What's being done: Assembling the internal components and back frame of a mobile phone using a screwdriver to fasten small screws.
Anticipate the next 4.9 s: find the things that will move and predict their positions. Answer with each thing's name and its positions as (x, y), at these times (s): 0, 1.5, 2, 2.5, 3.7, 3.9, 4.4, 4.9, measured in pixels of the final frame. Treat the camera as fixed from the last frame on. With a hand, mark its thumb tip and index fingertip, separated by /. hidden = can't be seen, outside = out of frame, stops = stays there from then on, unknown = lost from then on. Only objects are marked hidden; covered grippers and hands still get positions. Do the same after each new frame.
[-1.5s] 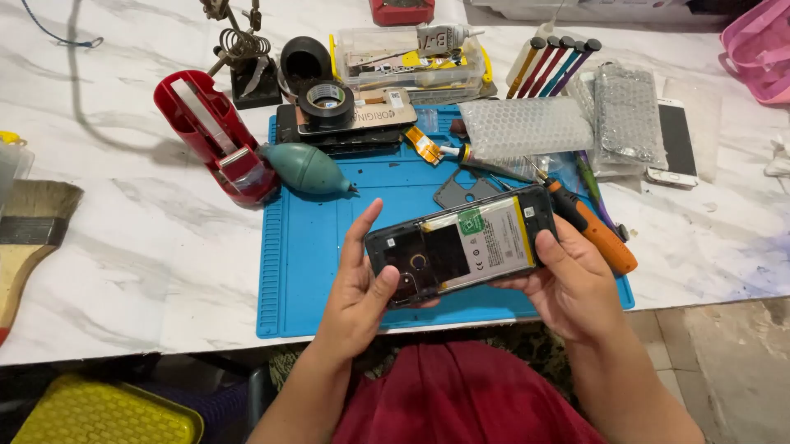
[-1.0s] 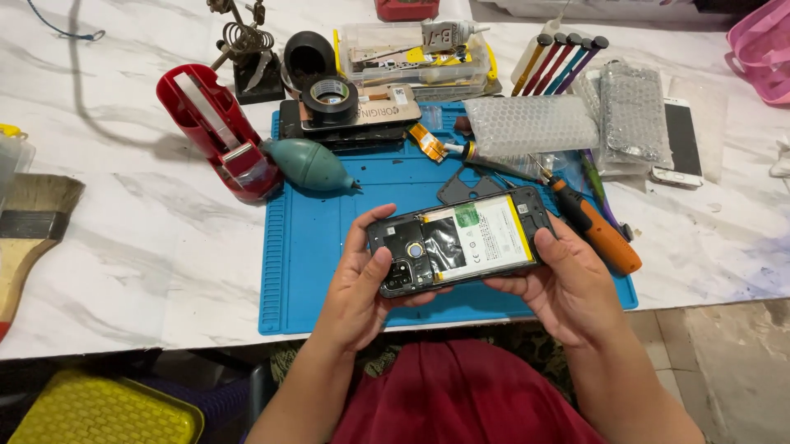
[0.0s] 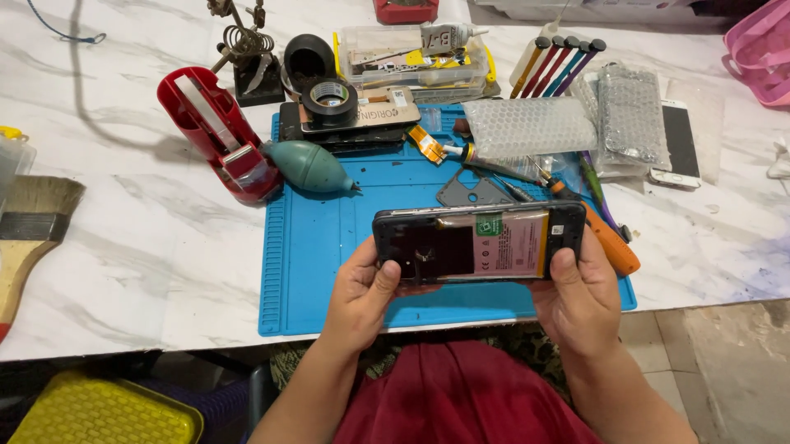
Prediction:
opened smartphone body with exposed battery: (478, 243) (490, 313) (485, 324) (486, 323) (480, 319) (479, 319) (480, 320) (467, 317)
black plastic phone back frame: (478, 247) (490, 313) (485, 324) (486, 323) (480, 319) (479, 319) (480, 320) (467, 317)
left hand: (392, 257)/(410, 231) (445, 285)/(458, 263) (458, 298)/(472, 280) (458, 293)/(468, 288) (448, 289)/(471, 279) (446, 290)/(471, 277) (448, 292)/(472, 282) (433, 284)/(470, 262)
right hand: (567, 250)/(553, 207) (507, 257)/(511, 286) (484, 236)/(491, 257) (481, 236)/(493, 259) (480, 238)/(485, 252) (482, 236)/(485, 255) (486, 239)/(487, 257) (472, 251)/(481, 250)

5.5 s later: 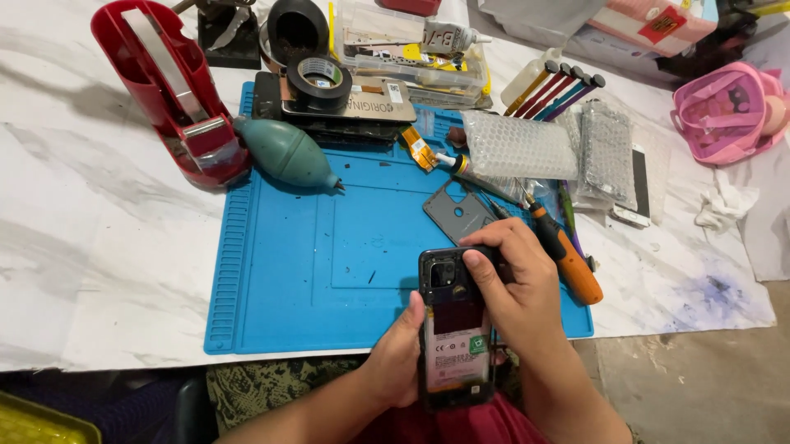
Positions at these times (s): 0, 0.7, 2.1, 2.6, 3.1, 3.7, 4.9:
black plastic phone back frame: (456, 329) (461, 324) (461, 324) (462, 323) (459, 323) (458, 322) (472, 314)
left hand: (417, 292)/(486, 297) (425, 297)/(480, 288) (424, 307)/(462, 274) (423, 303)/(464, 271) (421, 300)/(468, 278) (418, 293)/(475, 288) (415, 282)/(461, 249)
right hand: (471, 250)/(462, 246) (475, 254)/(476, 247) (472, 274)/(482, 255) (473, 266)/(482, 252) (470, 261)/(467, 252) (472, 249)/(463, 245) (526, 248)/(531, 240)

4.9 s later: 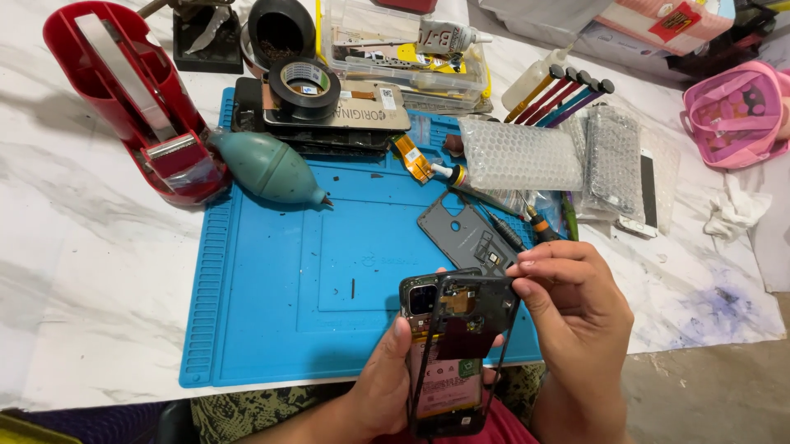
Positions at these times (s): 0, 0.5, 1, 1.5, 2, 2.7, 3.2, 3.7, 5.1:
opened smartphone body with exposed battery: (442, 355) (445, 354) (446, 353) (445, 355) (447, 355) (408, 329) (404, 327) (404, 327) (416, 332)
black plastic phone back frame: (463, 352) (449, 350) (446, 351) (445, 352) (447, 353) (409, 326) (405, 324) (404, 327) (416, 332)
left hand: (401, 316)/(453, 274) (404, 321)/(469, 291) (420, 318)/(455, 290) (415, 315)/(457, 292) (407, 314)/(469, 303) (350, 323)/(410, 266) (321, 315)/(370, 253) (323, 321)/(405, 268) (319, 311)/(414, 273)
right hand: (522, 279)/(528, 272) (484, 267)/(488, 261) (478, 262)/(479, 257) (462, 271)/(455, 267) (463, 271)/(460, 270) (415, 400)/(434, 308) (421, 384)/(432, 320) (415, 385)/(433, 311) (437, 412)/(457, 323)

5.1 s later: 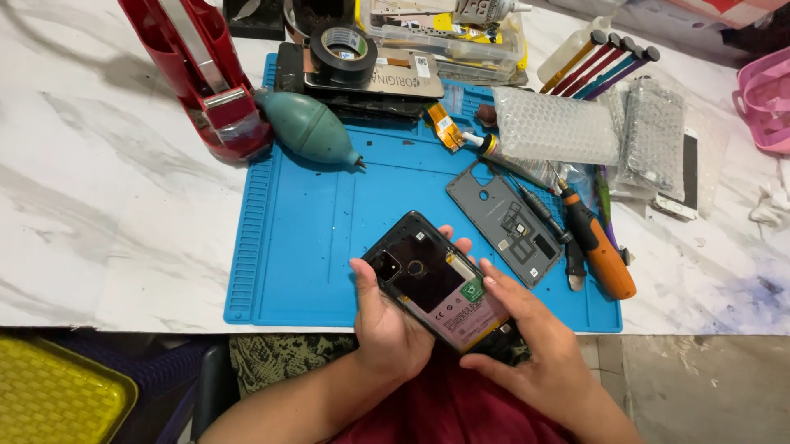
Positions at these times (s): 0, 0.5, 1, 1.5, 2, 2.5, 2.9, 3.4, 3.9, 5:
opened smartphone body with exposed battery: (444, 289) (446, 281) (445, 275) (466, 256) (465, 263) (462, 276) (475, 324) (470, 330) (436, 290) (387, 265)
black plastic phone back frame: (444, 289) (446, 281) (445, 275) (466, 256) (465, 263) (462, 276) (475, 324) (470, 327) (437, 288) (406, 264)
left hand: (353, 263)/(444, 233) (355, 256)/(428, 219) (357, 248)/(432, 215) (407, 249)/(432, 223) (412, 262)/(414, 282) (397, 268)/(419, 285) (432, 283)/(457, 298) (434, 278)/(448, 306) (388, 254)/(453, 239) (330, 272)/(410, 219)
right hand: (461, 366)/(485, 282) (471, 367)/(485, 273) (466, 362)/(484, 264) (486, 339)/(512, 244) (488, 347)/(510, 259) (482, 355)/(510, 270) (526, 309)/(529, 235) (452, 253)/(452, 260) (431, 226)/(435, 182) (414, 335)/(428, 276)

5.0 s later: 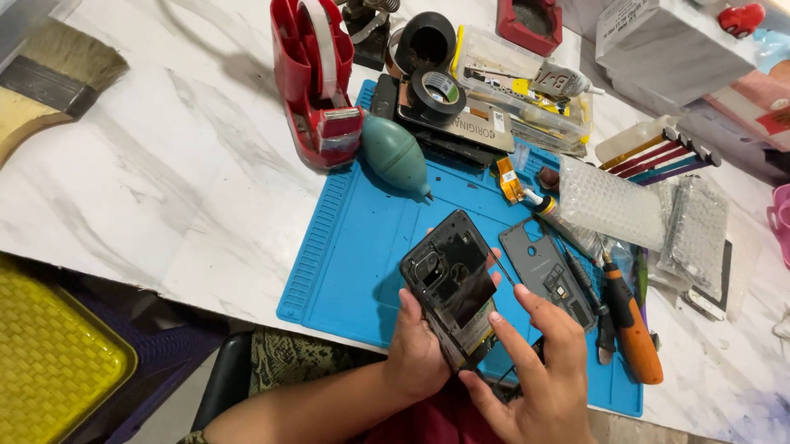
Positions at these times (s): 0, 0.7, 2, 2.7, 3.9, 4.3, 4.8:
opened smartphone body with exposed battery: (453, 296) (455, 308) (462, 311) (470, 334) (475, 335) (478, 335) (460, 299)
black plastic phone back frame: (472, 300) (471, 307) (476, 311) (482, 336) (486, 337) (487, 332) (498, 307)
left hand: (400, 290)/(479, 258) (404, 303)/(443, 241) (438, 329)/(452, 258) (441, 330)/(471, 265) (429, 307)/(502, 290) (428, 304)/(499, 285) (422, 267)/(476, 247)
right hand: (464, 370)/(493, 316) (448, 375)/(480, 322) (483, 376)/(495, 324) (470, 280)/(459, 273) (472, 272)/(462, 271) (475, 267)/(459, 263) (504, 233)/(493, 226)

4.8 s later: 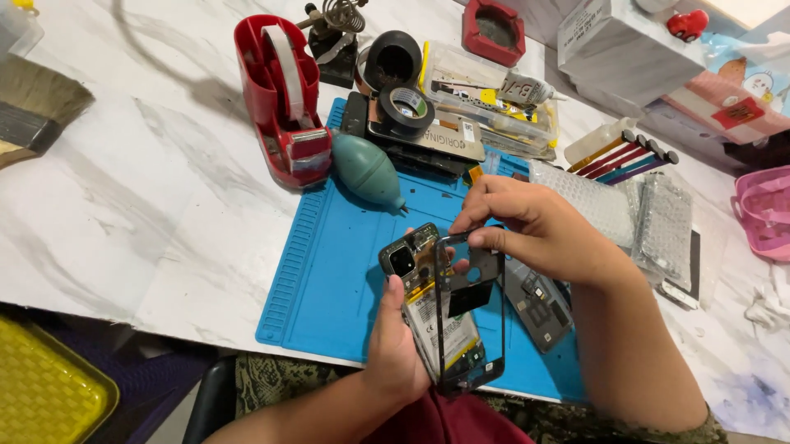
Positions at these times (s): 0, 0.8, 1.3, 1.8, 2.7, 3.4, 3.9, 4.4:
opened smartphone body with exposed battery: (433, 306) (282, 249) (293, 243) (315, 236) (320, 251) (329, 251) (329, 252) (336, 252)
black plastic phone back frame: (472, 311) (474, 312) (461, 308) (461, 308) (532, 302) (550, 298) (558, 296) (513, 300)
left hand: (394, 277)/(446, 254) (217, 276)/(225, 196) (236, 264)/(250, 191) (254, 247)/(286, 185) (259, 255)/(310, 197) (272, 257)/(316, 198) (272, 257)/(314, 197) (280, 254)/(320, 198)
right hand: (467, 240)/(456, 233) (468, 237)/(452, 235) (488, 213)/(477, 207) (501, 297)/(528, 296) (507, 326)/(498, 307) (531, 342)/(533, 352) (545, 343)/(525, 327) (498, 309)/(503, 303)

